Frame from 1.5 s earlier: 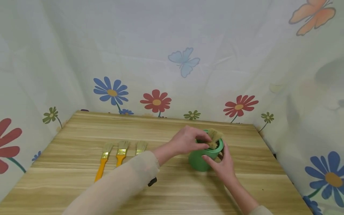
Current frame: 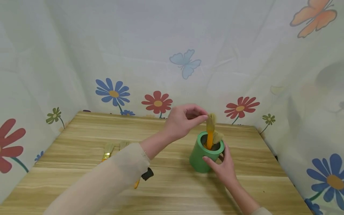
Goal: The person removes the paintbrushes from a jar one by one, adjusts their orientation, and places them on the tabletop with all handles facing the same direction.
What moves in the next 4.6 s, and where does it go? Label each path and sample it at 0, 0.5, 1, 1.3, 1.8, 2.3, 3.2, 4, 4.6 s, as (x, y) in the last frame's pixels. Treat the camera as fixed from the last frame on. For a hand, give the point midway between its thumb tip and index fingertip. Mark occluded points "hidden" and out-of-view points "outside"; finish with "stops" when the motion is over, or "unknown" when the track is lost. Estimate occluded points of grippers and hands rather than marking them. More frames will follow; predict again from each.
narrow paintbrush with orange handle: (210, 131) (193, 124) (174, 135) (165, 145) (158, 157) (155, 162) stops
left hand: (203, 118) (185, 110) (169, 119) (162, 127) (156, 134) (154, 138) (154, 140) (152, 141) (151, 135)

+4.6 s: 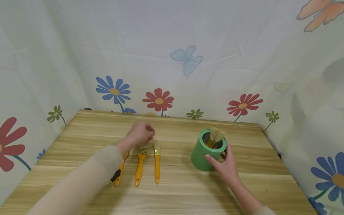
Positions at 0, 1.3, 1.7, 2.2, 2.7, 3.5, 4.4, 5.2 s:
narrow paintbrush with orange handle: (213, 139) (213, 139) (213, 139) (213, 139) (213, 139) (215, 143) (218, 139) (212, 126)
left hand: (152, 133) (190, 125) (200, 128) (209, 132) (213, 135) (218, 137) (217, 130) (210, 108)

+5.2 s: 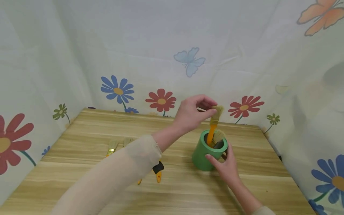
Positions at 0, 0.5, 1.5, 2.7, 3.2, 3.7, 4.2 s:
narrow paintbrush with orange handle: (213, 125) (203, 122) (178, 144) (173, 155) (173, 157) stops
left hand: (212, 108) (200, 105) (177, 122) (168, 134) (168, 137) stops

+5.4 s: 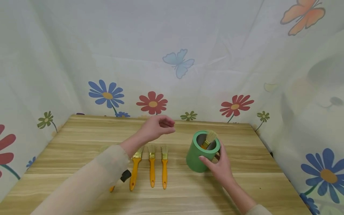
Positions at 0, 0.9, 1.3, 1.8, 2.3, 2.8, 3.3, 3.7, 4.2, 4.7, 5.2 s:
narrow paintbrush with orange handle: (208, 141) (208, 141) (208, 141) (208, 141) (211, 142) (210, 141) (204, 134) (200, 124) (198, 117) (183, 119) (179, 139)
left hand: (171, 127) (198, 127) (204, 129) (208, 131) (211, 135) (211, 133) (202, 118) (194, 103) (190, 92) (176, 94) (175, 114)

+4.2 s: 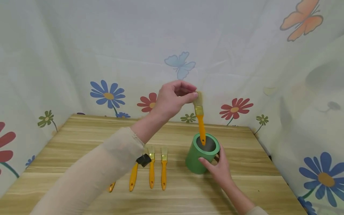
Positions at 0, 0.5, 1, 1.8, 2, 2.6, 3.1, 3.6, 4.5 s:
narrow paintbrush with orange handle: (200, 118) (185, 120) (180, 140) (181, 158) (180, 161) (179, 164) (179, 166) stops
left hand: (193, 93) (179, 95) (177, 115) (178, 133) (179, 135) (176, 140) (176, 143) (175, 144) (171, 136)

